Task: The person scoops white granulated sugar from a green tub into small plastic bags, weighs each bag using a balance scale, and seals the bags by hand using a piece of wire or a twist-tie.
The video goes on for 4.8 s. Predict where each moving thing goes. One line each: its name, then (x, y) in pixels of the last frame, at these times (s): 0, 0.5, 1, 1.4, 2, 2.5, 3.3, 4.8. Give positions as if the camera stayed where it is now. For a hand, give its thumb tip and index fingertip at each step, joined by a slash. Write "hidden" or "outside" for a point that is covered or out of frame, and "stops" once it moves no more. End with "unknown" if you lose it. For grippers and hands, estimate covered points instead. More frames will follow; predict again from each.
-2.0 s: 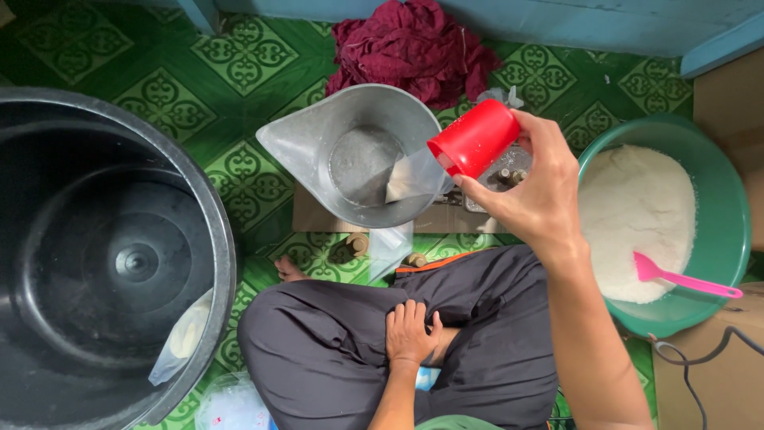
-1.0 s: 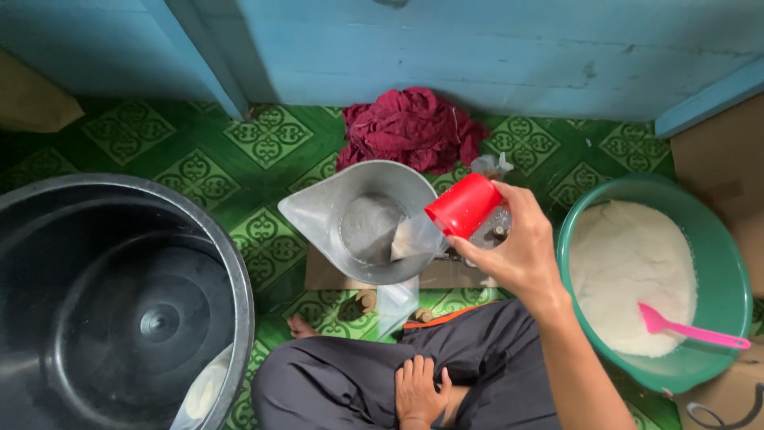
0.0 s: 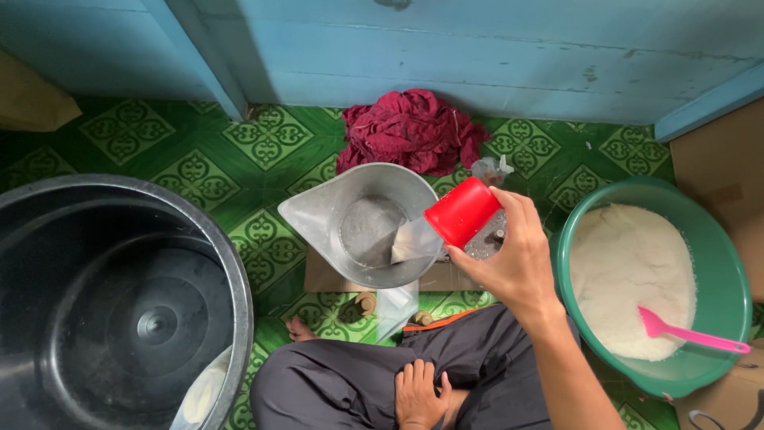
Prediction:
red plastic cup: (462, 213) (463, 212) (482, 213) (550, 226) (638, 284) (617, 272) (615, 261) (563, 218)
right hand: (452, 245)/(491, 191) (452, 247)/(493, 191) (480, 235)/(512, 192) (562, 244)/(578, 215) (624, 293)/(661, 282) (598, 282)/(637, 272) (614, 266)/(631, 261) (569, 234)/(591, 201)

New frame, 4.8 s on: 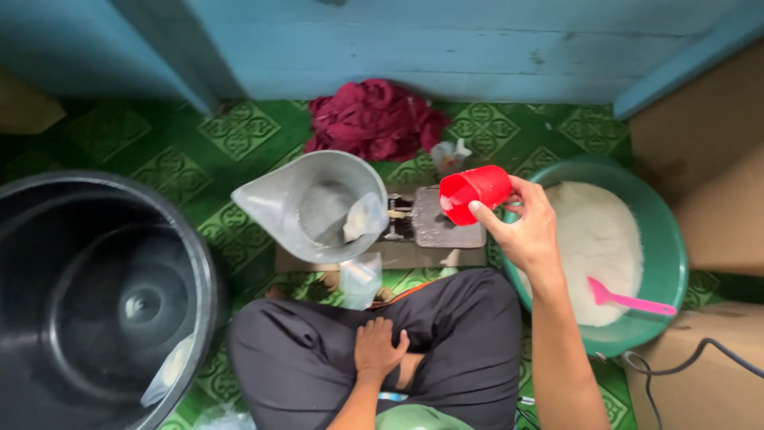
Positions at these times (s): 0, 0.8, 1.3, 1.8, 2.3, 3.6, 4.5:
red plastic cup: (474, 193) (392, 188) (382, 188) (380, 188) (379, 189) (380, 190) (386, 189)
right hand: (475, 207)/(500, 178) (389, 217)/(420, 171) (381, 219)/(409, 172) (377, 220)/(407, 170) (376, 222)/(406, 171) (380, 223)/(409, 172) (386, 216)/(418, 172)

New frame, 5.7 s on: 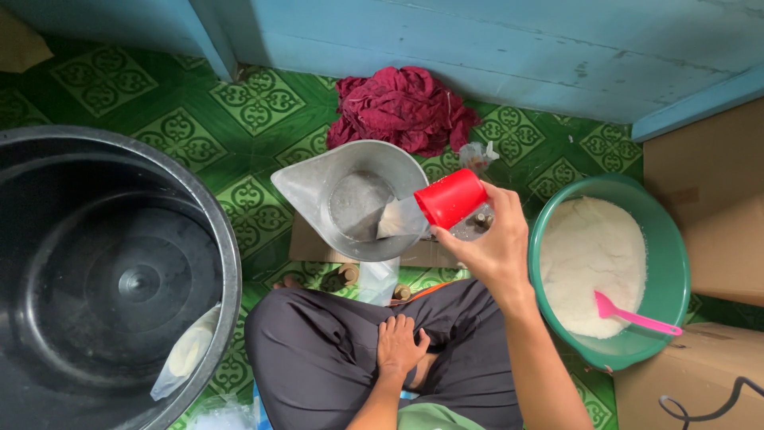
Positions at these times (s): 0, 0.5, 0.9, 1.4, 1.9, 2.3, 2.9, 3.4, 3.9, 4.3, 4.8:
red plastic cup: (450, 198) (516, 205) (618, 249) (586, 266) (557, 257) stops
left hand: (422, 331)/(409, 331) (420, 331)/(406, 334) (424, 332)/(410, 333) (422, 331)/(410, 335) (420, 331)/(409, 339) (422, 332)/(410, 338) (386, 341)/(381, 349) (326, 331)/(323, 332) (324, 325)/(320, 326) stops
right hand: (440, 231)/(478, 184) (523, 225)/(544, 194) (621, 260)/(641, 252) (573, 280)/(612, 266) (545, 270)/(580, 256) (589, 276)/(589, 264) (564, 293)/(572, 287) (472, 232)/(477, 220) (427, 207)/(435, 194) (432, 203)/(434, 194) (422, 205)/(420, 196)

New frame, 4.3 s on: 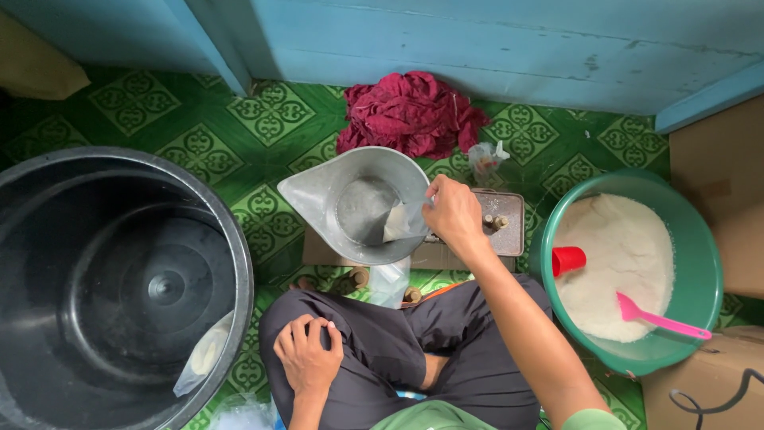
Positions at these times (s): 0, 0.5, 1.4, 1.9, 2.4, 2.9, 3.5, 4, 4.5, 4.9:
red plastic cup: (568, 259) (568, 259) (568, 259) (568, 259) (568, 259) (568, 259) (568, 259) (571, 257) (606, 266) (634, 276)
right hand: (429, 206)/(431, 197) (418, 209)/(416, 199) (406, 214)/(401, 203) (414, 206)/(413, 194) (499, 210)/(498, 211) (603, 267)/(602, 267) (593, 271)/(593, 274) (560, 266)/(590, 253) (609, 270)/(627, 262) (641, 280)/(655, 270)

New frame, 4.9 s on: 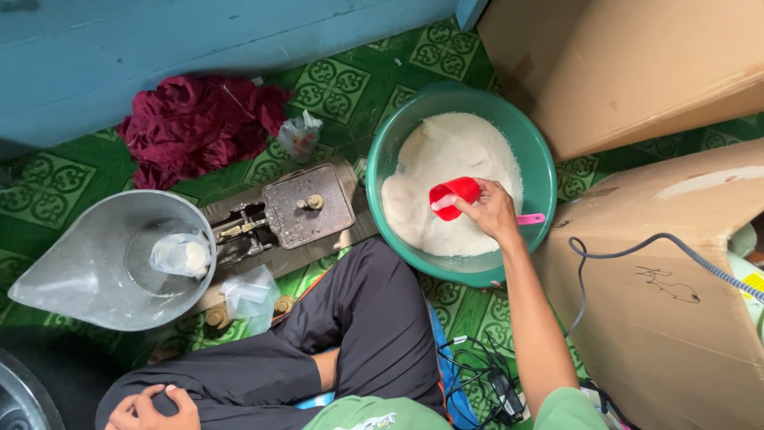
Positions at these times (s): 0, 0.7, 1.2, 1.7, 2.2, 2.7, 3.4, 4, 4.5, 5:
red plastic cup: (454, 197) (378, 193) (228, 217) (138, 242) (137, 245) (135, 249) (136, 247) (147, 241) (130, 251) (126, 259)
left hand: (161, 388)/(160, 401) (134, 382)/(117, 388) (133, 377)/(135, 377) (131, 373)/(137, 373) stops
right hand: (454, 202)/(472, 182) (380, 199)/(395, 156) (227, 244)/(240, 169) (149, 280)/(139, 199) (156, 282)/(135, 206) (156, 286)/(132, 213) (156, 282)/(130, 210) (156, 276)/(152, 199) (152, 285)/(127, 212) (153, 292)/(115, 224)

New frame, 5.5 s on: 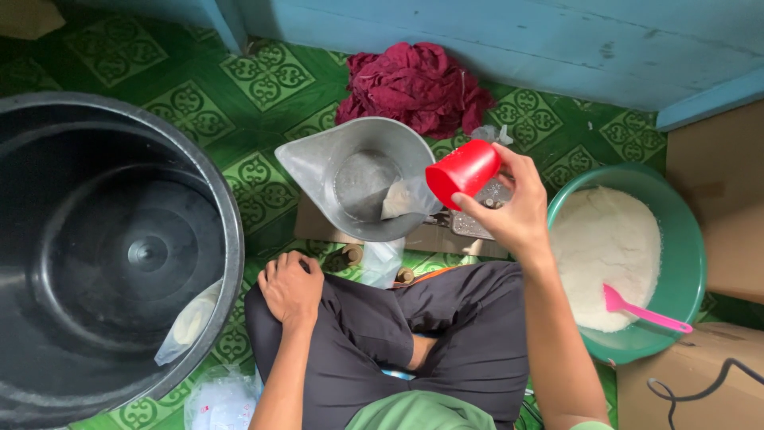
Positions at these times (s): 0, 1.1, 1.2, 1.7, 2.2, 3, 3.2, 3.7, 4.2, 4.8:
red plastic cup: (462, 173) (592, 262) (594, 265) (584, 251) (570, 234) (591, 247) (601, 255) (638, 254) (630, 219) (502, 183)
left hand: (300, 259)/(302, 264) (294, 258)/(291, 266) (292, 257)/(287, 266) (283, 258)/(277, 263) (283, 260)/(277, 263) (288, 256)/(282, 260) (287, 257)/(282, 261) (290, 257)/(286, 262) (304, 262)/(300, 259) (301, 263)/(300, 265)
right hand: (453, 201)/(495, 145) (578, 278)/(617, 258) (580, 273)/(619, 263) (579, 256)/(608, 250) (552, 249)/(589, 231) (589, 255)/(610, 252) (604, 264)/(619, 258) (645, 264)/(657, 252) (643, 236)/(656, 211) (503, 205)/(535, 168)

